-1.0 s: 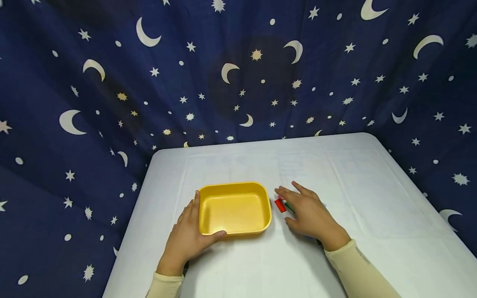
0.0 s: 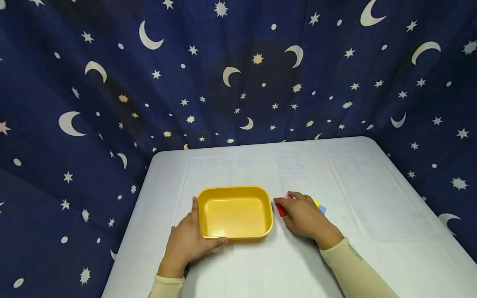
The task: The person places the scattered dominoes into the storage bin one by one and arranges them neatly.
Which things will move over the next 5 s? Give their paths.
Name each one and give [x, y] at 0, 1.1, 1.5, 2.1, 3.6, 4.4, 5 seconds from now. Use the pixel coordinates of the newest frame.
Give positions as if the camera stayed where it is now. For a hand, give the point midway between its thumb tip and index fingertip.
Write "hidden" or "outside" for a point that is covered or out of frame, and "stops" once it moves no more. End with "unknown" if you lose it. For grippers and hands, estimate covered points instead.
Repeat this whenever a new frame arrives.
red domino: [281, 210] [280, 210] [282, 200] [269, 183] [213, 209] stops
right hand: [287, 209] [285, 208] [287, 198] [274, 181] [220, 209] stops

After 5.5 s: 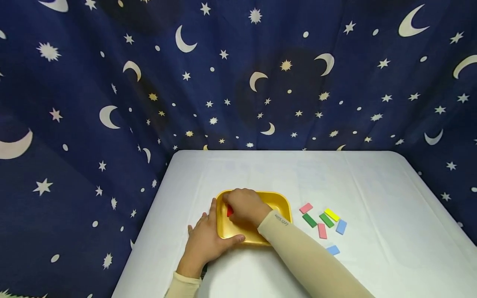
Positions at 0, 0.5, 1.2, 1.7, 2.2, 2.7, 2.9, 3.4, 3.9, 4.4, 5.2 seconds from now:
right hand: [237, 212] [239, 211] [286, 201] [316, 206] [317, 215] [319, 219] [319, 221] [317, 221] [315, 223] stops

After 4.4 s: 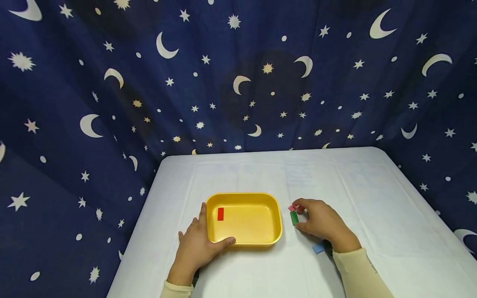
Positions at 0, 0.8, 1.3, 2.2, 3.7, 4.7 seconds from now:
green domino: [294, 219] [293, 218] [294, 218] [292, 215] [243, 194] [222, 210]
right hand: [302, 217] [301, 218] [301, 218] [297, 214] [248, 194] [228, 210]

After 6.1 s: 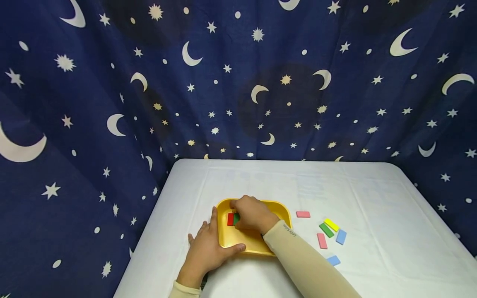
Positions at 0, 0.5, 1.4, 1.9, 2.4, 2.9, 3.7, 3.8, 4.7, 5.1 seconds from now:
right hand: [243, 221] [240, 219] [242, 222] [255, 211] [288, 216] [316, 227] [325, 234] [324, 234] [326, 238] [330, 240]

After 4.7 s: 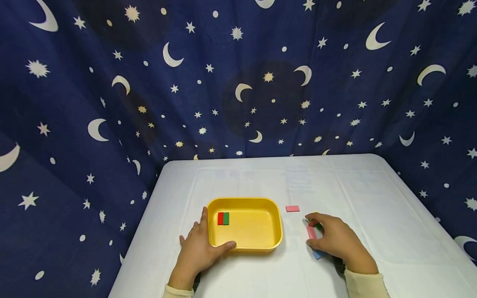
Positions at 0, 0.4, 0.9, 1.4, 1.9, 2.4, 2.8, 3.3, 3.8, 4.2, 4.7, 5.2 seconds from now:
pink domino: [311, 233] [311, 233] [311, 232] [310, 232] [306, 227] [296, 210] [277, 202] [247, 201] [230, 203] [227, 210] [232, 215] [234, 217]
right hand: [314, 230] [318, 232] [318, 232] [316, 231] [311, 224] [304, 207] [284, 199] [255, 199] [237, 203] [232, 209] [238, 214] [241, 215]

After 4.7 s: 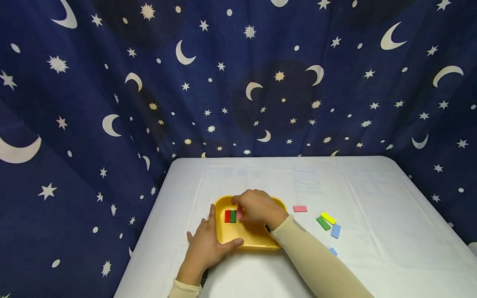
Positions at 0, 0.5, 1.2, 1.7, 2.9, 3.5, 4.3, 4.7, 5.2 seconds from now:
right hand: [246, 213] [249, 214] [247, 216] [246, 217] [245, 212] [269, 202] [317, 211] [327, 211] [330, 216]

